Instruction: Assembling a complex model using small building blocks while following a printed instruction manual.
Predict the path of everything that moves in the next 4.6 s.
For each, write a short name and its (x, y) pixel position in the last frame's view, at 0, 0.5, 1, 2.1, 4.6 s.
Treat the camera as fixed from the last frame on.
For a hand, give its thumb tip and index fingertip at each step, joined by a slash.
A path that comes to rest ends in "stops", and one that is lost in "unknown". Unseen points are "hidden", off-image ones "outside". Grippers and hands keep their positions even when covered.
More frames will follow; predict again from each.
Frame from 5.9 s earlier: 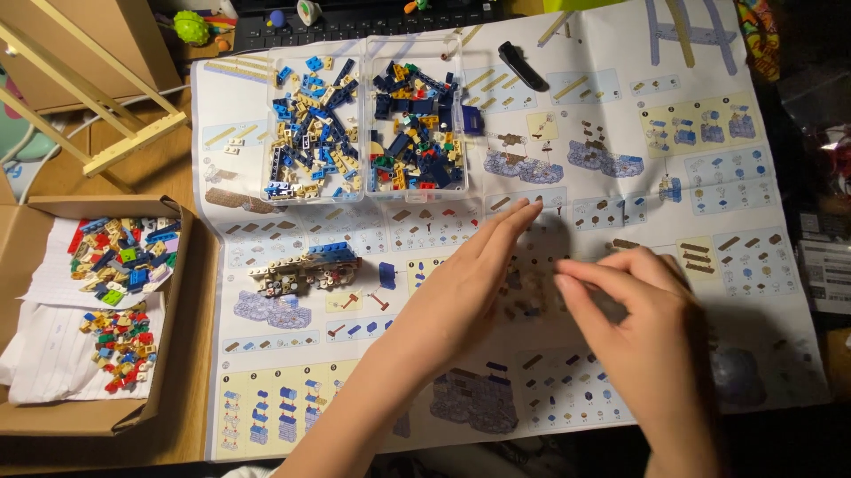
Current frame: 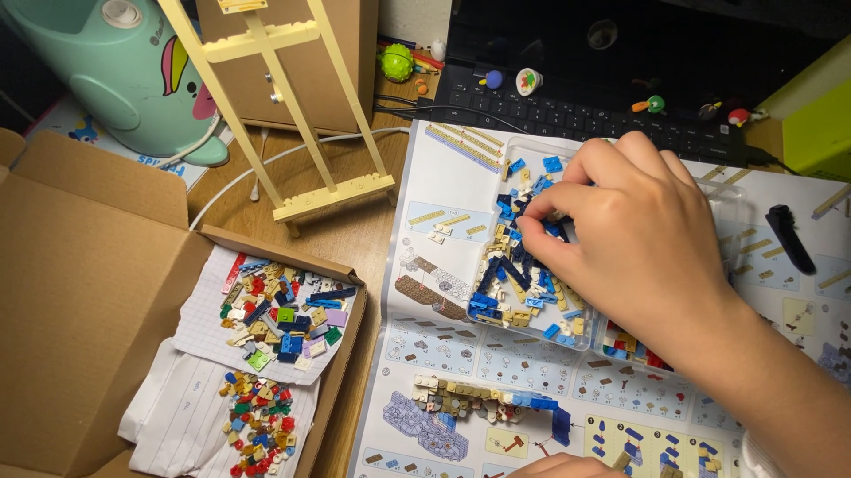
right hand: (530, 219)/(540, 223) (527, 218)/(534, 211) (555, 205)/(561, 202) outside (730, 301)/(711, 283)

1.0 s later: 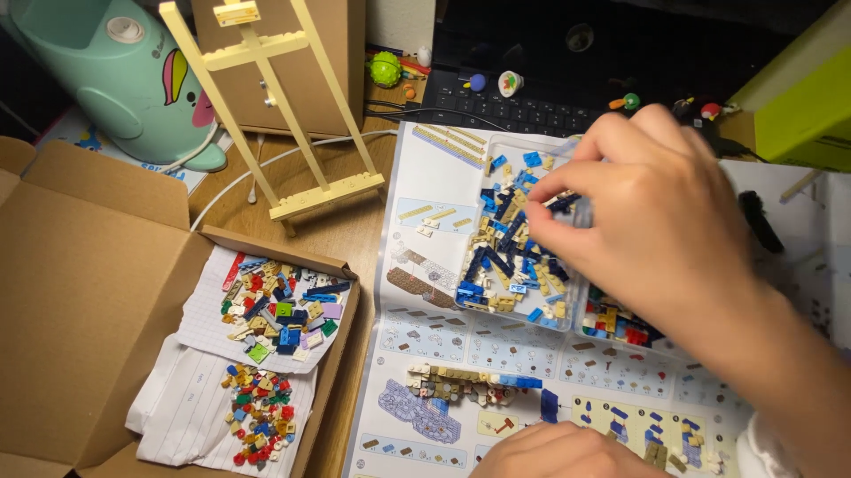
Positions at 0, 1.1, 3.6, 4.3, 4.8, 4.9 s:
left hand: (622, 474)/outside outside unknown
right hand: (538, 205)/(543, 201) outside (708, 291)/(690, 274) (696, 377)/(654, 337) unknown

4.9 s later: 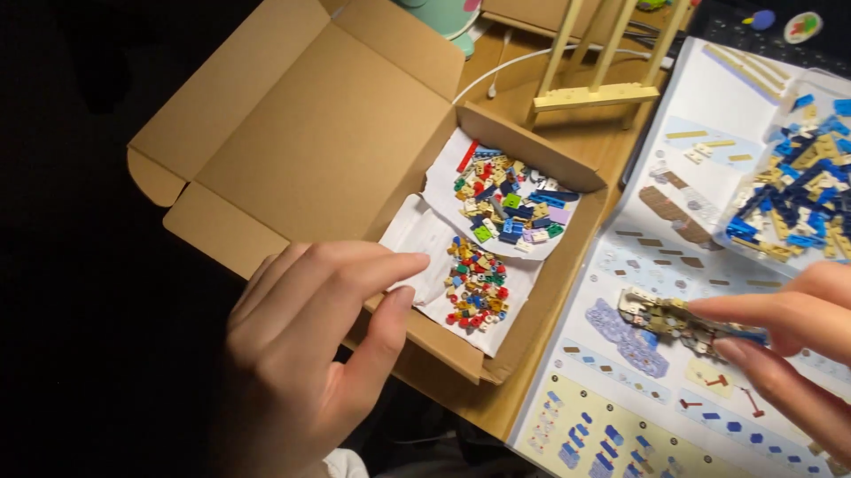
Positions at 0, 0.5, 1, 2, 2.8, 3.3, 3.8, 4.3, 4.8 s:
left hand: (408, 287)/(427, 270) (354, 256)/(377, 255) (374, 264)/(387, 264) (377, 266)/(393, 259) (379, 268)/(394, 264) stops
right hand: (732, 346)/(697, 304) (539, 316)/(516, 293) (520, 332)/(503, 316) (533, 292)/(517, 262) (524, 272)/(512, 241) (525, 270)/(507, 244) (517, 280)/(501, 250) (526, 300)/(499, 267) (528, 301)/(493, 266)

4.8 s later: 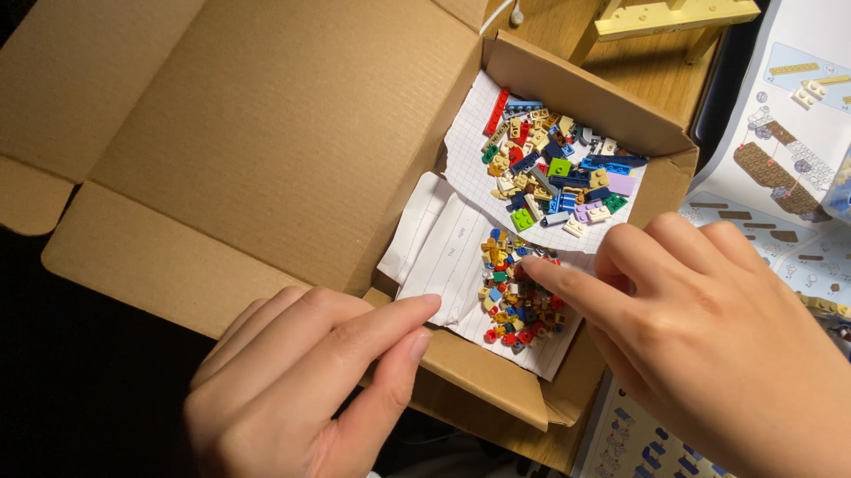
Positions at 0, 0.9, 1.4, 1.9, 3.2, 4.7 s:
right hand: (583, 303)/(535, 262) (617, 328)/(544, 281) (645, 331)/(575, 284) (637, 351)/(584, 294) (583, 380)/(546, 337) (607, 280)/(565, 236)

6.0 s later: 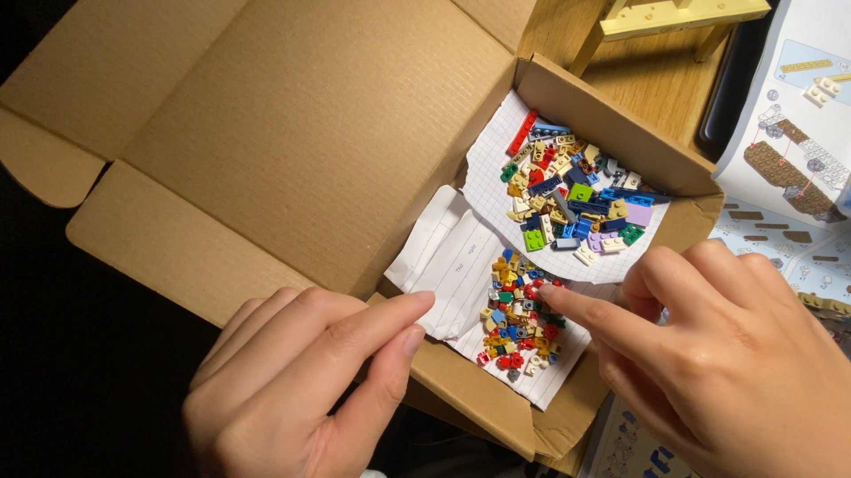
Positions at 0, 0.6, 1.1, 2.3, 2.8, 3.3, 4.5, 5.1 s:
left hand: (410, 312)/(424, 297) (414, 308)/(432, 295) (412, 311)/(432, 297) (417, 315)/(436, 301) (424, 326)/(443, 309) outside/(613, 474) outside outside
right hand: (595, 327)/(547, 284) (564, 340)/(524, 287) (590, 345)/(539, 296) (632, 365)/(570, 306) (653, 379)/(601, 310) outside outside outside

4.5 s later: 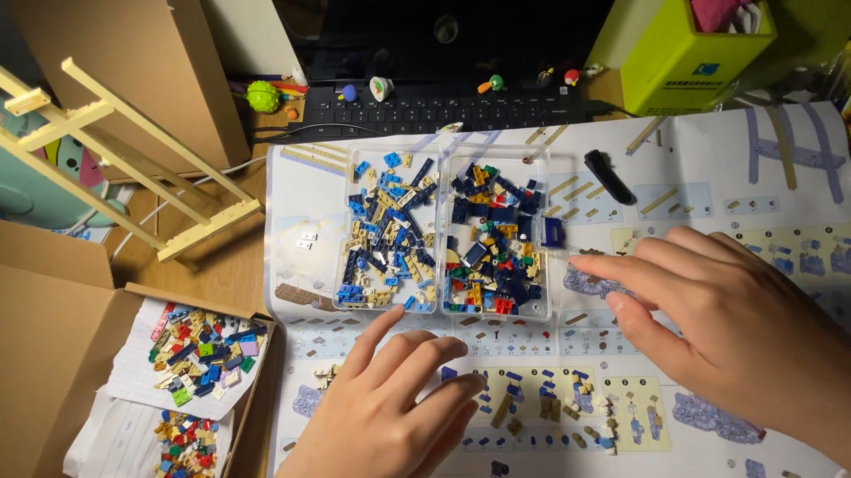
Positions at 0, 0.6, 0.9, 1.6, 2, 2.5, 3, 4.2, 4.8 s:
left hand: (472, 396)/(469, 386) (449, 375)/(453, 358) (426, 358)/(424, 342) (376, 330)/(366, 318) (375, 327)/(347, 303) (381, 329)/(354, 306) (383, 329)/(362, 305) (384, 334)/(371, 310) (386, 338)/(374, 327)
right hand: (618, 303)/(578, 259) (569, 252)/(539, 210) (567, 248)/(537, 210) (541, 292)/(536, 274) (519, 319)/(526, 312) (542, 323)/(546, 319) (549, 331)/(551, 320) (532, 266)/(520, 245) (455, 176)/(470, 182)

